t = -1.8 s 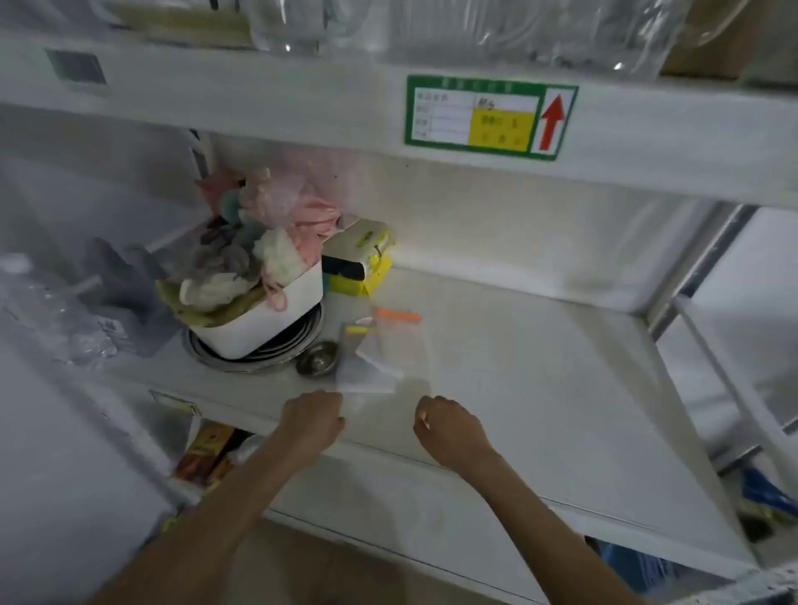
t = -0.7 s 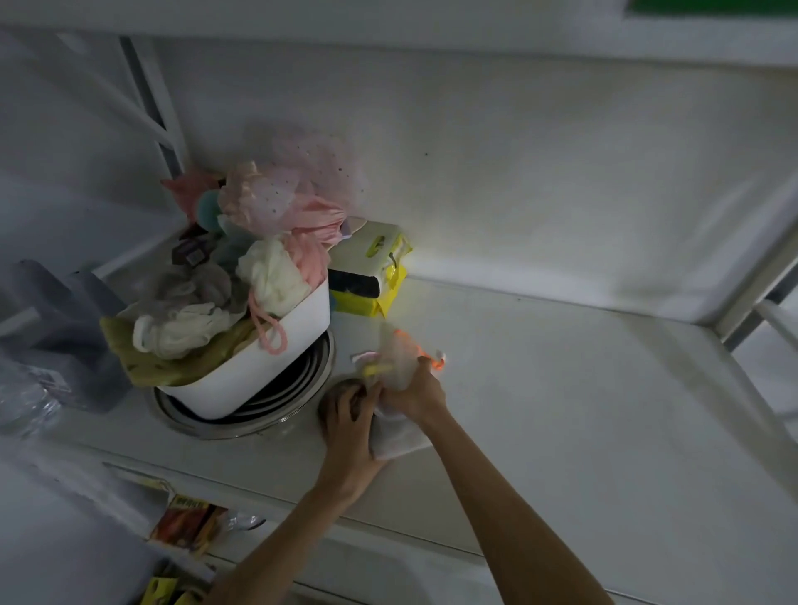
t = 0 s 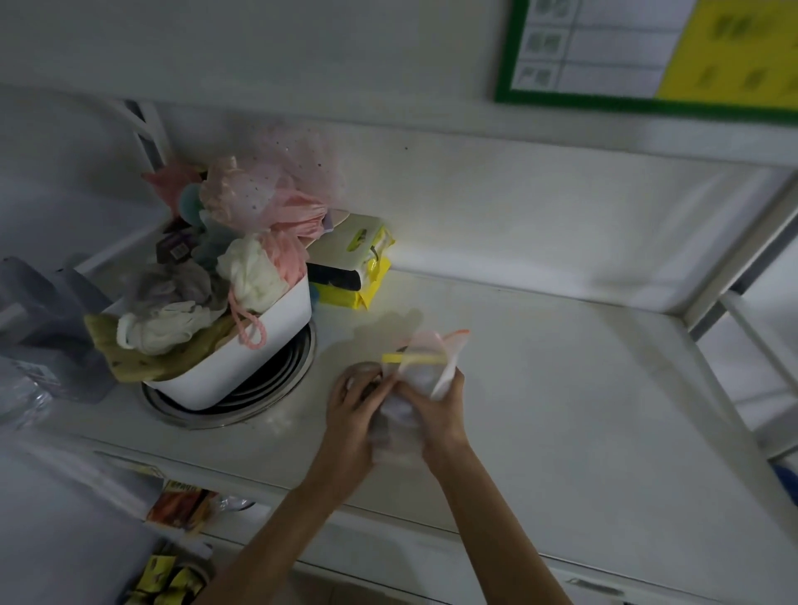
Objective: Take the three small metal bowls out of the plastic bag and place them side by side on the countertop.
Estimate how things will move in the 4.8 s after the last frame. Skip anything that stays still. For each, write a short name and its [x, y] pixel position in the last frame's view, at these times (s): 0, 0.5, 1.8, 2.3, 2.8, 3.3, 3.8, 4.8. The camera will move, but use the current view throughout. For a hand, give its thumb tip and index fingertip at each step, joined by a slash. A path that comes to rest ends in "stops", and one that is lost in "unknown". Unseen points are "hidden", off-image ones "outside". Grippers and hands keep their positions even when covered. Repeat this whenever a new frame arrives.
small steel bowl: [359, 388] [408, 404] [475, 362] [462, 350] stops
medium steel bowl: hidden hidden hidden hidden [494, 440] [479, 423] [466, 409] [454, 398]
translucent bag with yellow seal: [407, 397] [461, 428] [529, 467] [513, 466] [525, 479] [538, 506] [498, 517] [517, 537]
translucent bag with orange seal: [446, 359] [507, 392] [601, 441] [581, 431] [575, 428] [584, 447] [578, 455] [606, 476]
translucent bag with pink seal: [424, 344] [484, 374] [571, 422] [549, 413] [541, 414] [544, 430] [537, 447] [562, 469]
left hand: [391, 415]/[392, 369] [444, 442]/[467, 392] [475, 371]/[481, 362] [455, 375]/[475, 351] [509, 406]/[507, 409] [502, 423]/[505, 419] [441, 389]/[441, 372] [472, 498]/[476, 502]
right hand: [390, 381]/[430, 359] [447, 403]/[471, 390] [527, 440]/[567, 432] [510, 435]/[543, 427] [505, 446]/[537, 429] [506, 480]/[541, 450] [501, 495]/[532, 465] [524, 509]/[546, 474]

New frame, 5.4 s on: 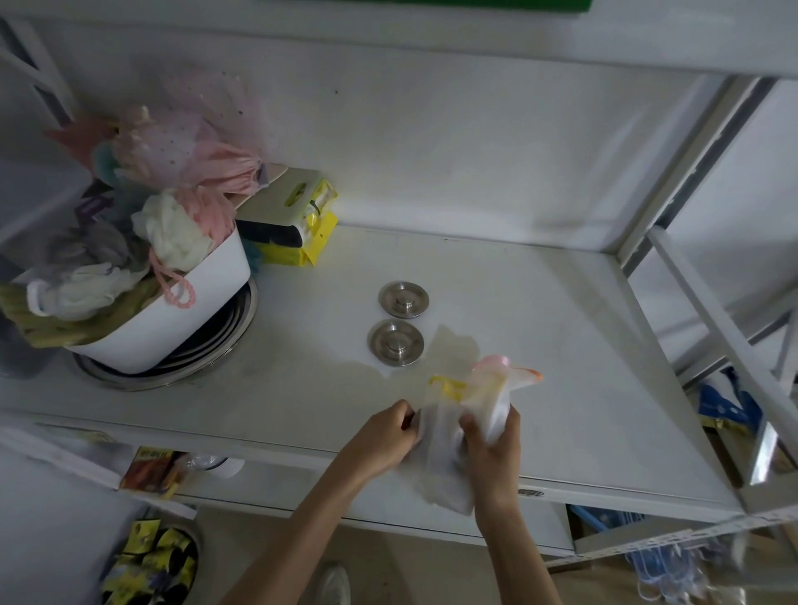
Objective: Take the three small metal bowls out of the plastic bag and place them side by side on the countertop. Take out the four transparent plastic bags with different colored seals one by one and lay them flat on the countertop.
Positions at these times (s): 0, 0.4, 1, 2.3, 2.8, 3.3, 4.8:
larger steel bowl: [418, 430] [407, 421] [401, 401] stops
translucent bag with yellow seal: [434, 437] [435, 431] [449, 434] [473, 429] [474, 352] [469, 327] [469, 327]
shorter translucent bag with yellow seal: hidden hidden hidden hidden [515, 421] [524, 420] [557, 351]
translucent bag with orange seal: [515, 383] [512, 380] [529, 375] [557, 367] [586, 371] [590, 368] [624, 408]
translucent bag with pink seal: [490, 387] [486, 384] [505, 384] [530, 378] [560, 379] [566, 377] [659, 403]
left hand: [425, 412]/[411, 429] [405, 398]/[400, 410] [371, 393]/[370, 372] [456, 399]/[452, 416] [455, 321]/[447, 312] [444, 305]/[426, 285] [527, 325]/[523, 311]
right hand: [464, 415]/[482, 398] [480, 422]/[488, 403] [489, 417]/[497, 398] [509, 403]/[519, 388] [548, 397]/[552, 391] [550, 393]/[557, 392] [651, 412]/[632, 407]

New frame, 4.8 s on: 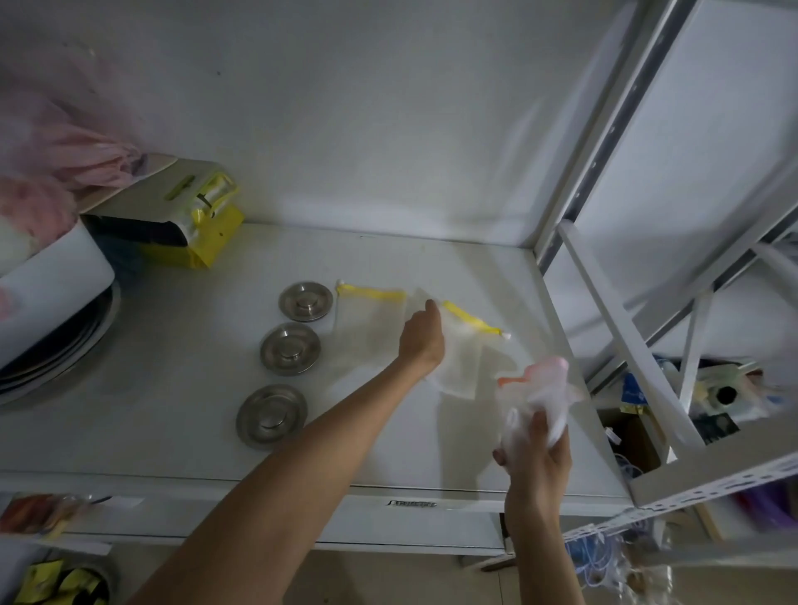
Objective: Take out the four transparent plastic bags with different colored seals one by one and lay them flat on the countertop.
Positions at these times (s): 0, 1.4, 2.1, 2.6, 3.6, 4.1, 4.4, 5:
shorter translucent bag with yellow seal: [459, 349] [444, 333] stops
translucent bag with orange seal: [516, 407] [399, 428] [372, 426] [364, 434] [351, 430] stops
translucent bag with pink seal: [546, 399] [431, 434] [432, 440] [434, 443] [465, 439] [465, 440] [460, 441] [456, 437]
left hand: [428, 324]/[427, 308] [387, 387]/[383, 379] [347, 383]/[346, 363] [337, 379]/[336, 367] [431, 408]/[426, 375] [430, 411]/[423, 378] [398, 419]/[396, 404] [366, 436]/[360, 423]
right hand: [537, 410]/[522, 405] [438, 443]/[411, 449] [440, 455]/[425, 454] [436, 445]/[426, 451] [504, 458]/[490, 459] [488, 454]/[485, 460] [491, 484]/[486, 452] [439, 462]/[443, 418]

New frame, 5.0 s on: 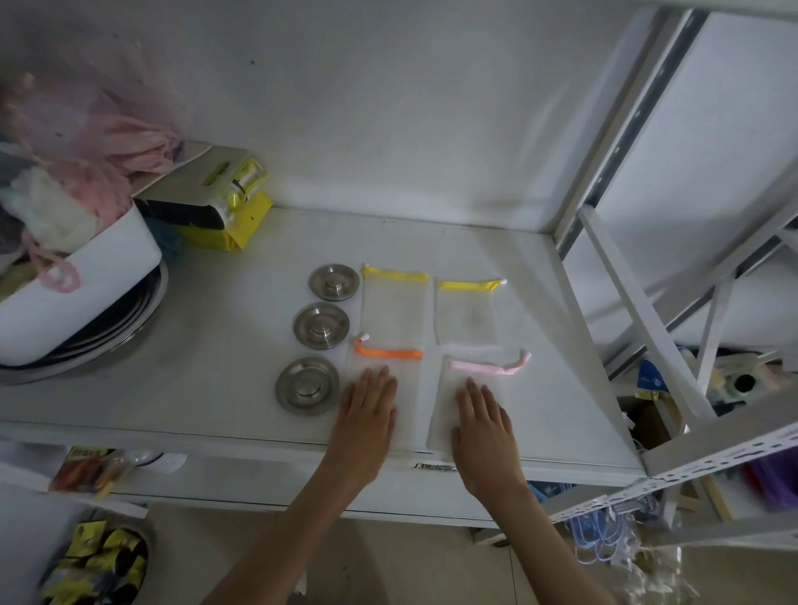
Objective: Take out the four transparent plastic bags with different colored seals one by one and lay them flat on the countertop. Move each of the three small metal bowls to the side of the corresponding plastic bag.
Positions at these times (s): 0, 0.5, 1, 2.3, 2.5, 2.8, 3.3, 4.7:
translucent bag with yellow seal: [394, 307] [394, 307] [396, 286] stops
shorter translucent bag with yellow seal: [466, 313] [466, 313] [463, 298] stops
translucent bag with orange seal: [384, 399] [382, 397] [376, 376] stops
translucent bag with pink seal: [478, 409] [480, 408] [462, 387] stops
left hand: [394, 406]/[387, 395] [403, 390]/[401, 368] [407, 323]/[406, 303] [404, 399]/[405, 386] [405, 384]/[399, 363] [334, 398]/[330, 391] [310, 427]/[316, 396] [326, 409]/[318, 397]
right hand: [461, 431]/[465, 392] [459, 402]/[454, 373] [446, 331]/[446, 312] [441, 387]/[448, 382] [439, 394]/[450, 365] [410, 367]/[417, 351] [315, 343]/[312, 328] [333, 345]/[337, 316]

